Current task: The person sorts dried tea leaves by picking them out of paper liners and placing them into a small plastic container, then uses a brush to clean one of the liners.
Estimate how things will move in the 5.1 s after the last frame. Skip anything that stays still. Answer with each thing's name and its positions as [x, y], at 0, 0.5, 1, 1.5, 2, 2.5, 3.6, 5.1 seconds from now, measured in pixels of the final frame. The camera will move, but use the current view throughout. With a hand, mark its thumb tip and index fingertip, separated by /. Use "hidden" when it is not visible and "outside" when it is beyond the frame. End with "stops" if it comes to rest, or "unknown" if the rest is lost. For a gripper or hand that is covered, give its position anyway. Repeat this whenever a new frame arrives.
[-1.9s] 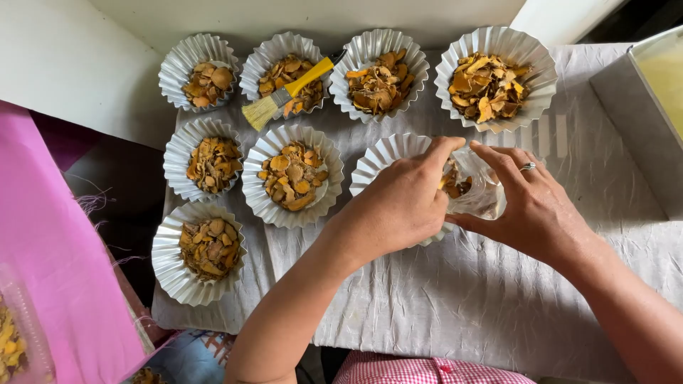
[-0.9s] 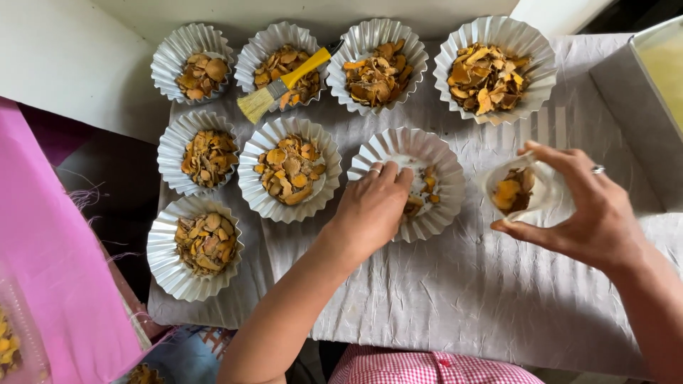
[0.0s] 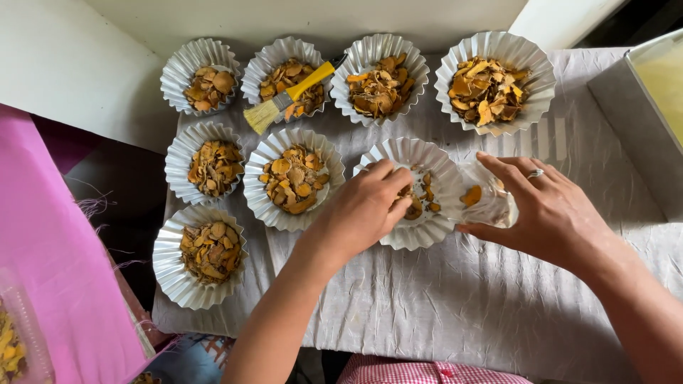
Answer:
small clear plastic bag: [483, 197] [473, 198] [513, 202] [519, 205] [509, 207] [486, 210] [485, 199] [488, 189]
left hand: [407, 202]/[406, 190] [456, 211]/[457, 174] [411, 192]/[416, 171] [404, 208]/[432, 194] [393, 224]/[408, 182] [383, 215]/[399, 203] [459, 199]/[476, 185] [382, 211]/[401, 200]
right hand: [464, 236]/[482, 152] [458, 238]/[464, 160] [503, 250]/[517, 160] [507, 254]/[525, 164] [503, 255]/[515, 168] [476, 252]/[477, 167] [460, 235]/[466, 154] [478, 232]/[488, 149]

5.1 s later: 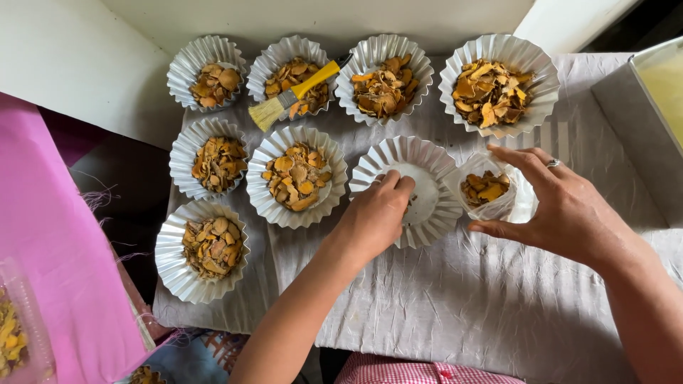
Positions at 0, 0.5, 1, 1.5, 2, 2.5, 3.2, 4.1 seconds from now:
small clear plastic bag: [491, 191] [488, 193] [481, 195] [476, 199] [491, 193] [539, 229] [504, 240] [527, 269]
left hand: [384, 210]/[403, 201] [401, 208]/[400, 211] [397, 209]/[411, 201] [455, 201]/[457, 182] [401, 203]/[406, 190] [522, 283]/[523, 217] [515, 271]/[485, 237] [506, 282]/[504, 268]
right hand: [480, 233]/[492, 151] [476, 234]/[486, 154] [471, 236]/[478, 157] [458, 242]/[463, 160] [478, 238]/[488, 154] [513, 277]/[557, 179] [541, 236]/[511, 214] [549, 267]/[538, 250]

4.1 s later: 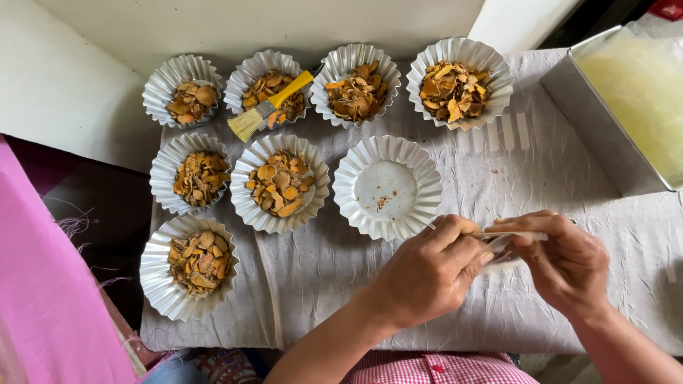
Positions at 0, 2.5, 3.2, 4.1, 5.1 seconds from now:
large fluted metal cup: [387, 188] [442, 184] [507, 189] stops
fluted metal cup of dried slices: [280, 183] [280, 183] [341, 182] [392, 186] [392, 186]
yellow-handled brush: [274, 101] [274, 101] [274, 101] [274, 101] [282, 144]
left hand: [484, 260]/[481, 247] [410, 235]/[412, 213] [367, 227]/[373, 208] [408, 225]/[398, 193] [289, 158]/[298, 149]

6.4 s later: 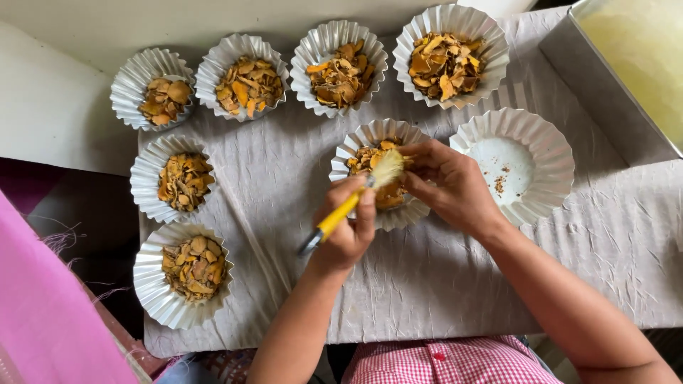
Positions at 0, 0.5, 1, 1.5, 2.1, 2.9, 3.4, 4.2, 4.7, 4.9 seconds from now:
yellow-handled brush: [348, 205] [308, 192] [303, 196] [353, 199] [310, 196] [304, 189] [298, 200] [283, 197] [327, 221] [333, 221]
round dried slice: [404, 161] [481, 167] [498, 169] [498, 169] [498, 169] hidden hidden hidden hidden hidden
orange dried slice: hidden hidden hidden [414, 163] [473, 186] [473, 186] hidden hidden hidden hidden
left hand: [367, 194]/[361, 180] [328, 184]/[323, 170] [324, 186]/[319, 171] [363, 195]/[357, 181] [331, 186]/[326, 167] [323, 182]/[322, 170] [322, 191]/[323, 181] [302, 185]/[302, 173] [345, 203]/[344, 190] [361, 208]/[357, 195]
right hand: [401, 182]/[398, 154] [489, 163]/[486, 136] [371, 163]/[378, 158] [426, 162]/[413, 153] [396, 197]/[397, 193] [449, 191]/[449, 175] [393, 190]/[395, 189] [379, 189]/[370, 179] [396, 176]/[389, 170] [411, 177]/[405, 169]

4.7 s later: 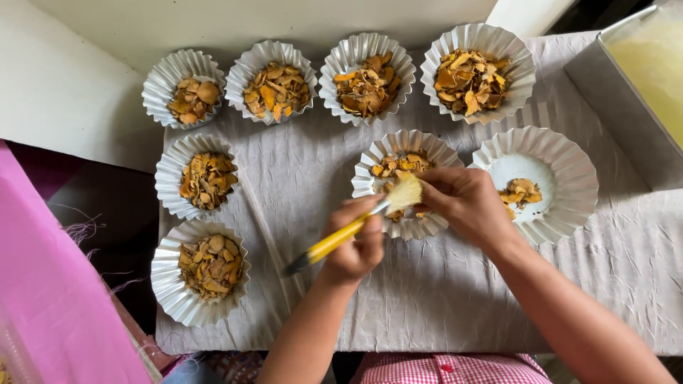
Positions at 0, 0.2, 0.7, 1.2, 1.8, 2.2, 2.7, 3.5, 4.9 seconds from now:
yellow-handled brush: [353, 227] [357, 228] [343, 207] [340, 209] [342, 204] [350, 207] [349, 207] [334, 197] [342, 184]
orange dried slice: hidden [427, 181] [497, 206] [497, 206] [497, 206] hidden hidden hidden hidden
round dried slice: hidden hidden hidden hidden hidden hidden [427, 189] [500, 178] hidden
left hand: [372, 210]/[370, 198] [385, 216]/[382, 203] [363, 199]/[355, 183] [364, 196]/[359, 183] [363, 197]/[360, 185] [372, 196]/[369, 185] [377, 201]/[369, 187] [358, 186]/[349, 169] [363, 179]/[358, 169]
right hand: [420, 187]/[412, 181] [436, 189]/[429, 181] [498, 192]/[507, 168] [401, 201]/[412, 208] [522, 191]/[532, 195] [420, 190]/[426, 183] [436, 187]/[433, 184] [410, 176]/[413, 166] [461, 213]/[456, 189]

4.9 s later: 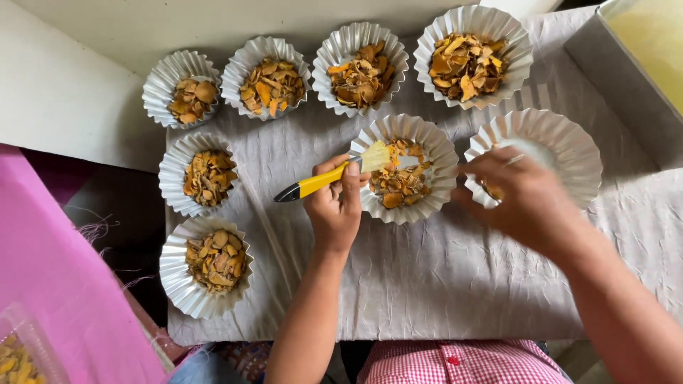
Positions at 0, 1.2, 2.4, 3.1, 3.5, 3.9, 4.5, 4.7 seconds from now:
yellow-handled brush: [333, 176] [322, 181] [309, 178] [336, 181] [322, 178] [297, 180] [326, 186] [313, 178]
left hand: [353, 171]/[349, 161] [342, 174]/[334, 157] [329, 169]/[326, 154] [351, 176]/[349, 163] [341, 174]/[338, 163] [318, 172]/[310, 155] [345, 179]/[344, 165] [332, 173]/[331, 160]
right hand: [454, 201]/[449, 177] [392, 167]/[393, 160] [406, 181]/[413, 159] [403, 154]/[405, 150] [497, 173]/[509, 158] [369, 185]/[371, 160] [400, 155]/[392, 145] [414, 153]/[406, 145]

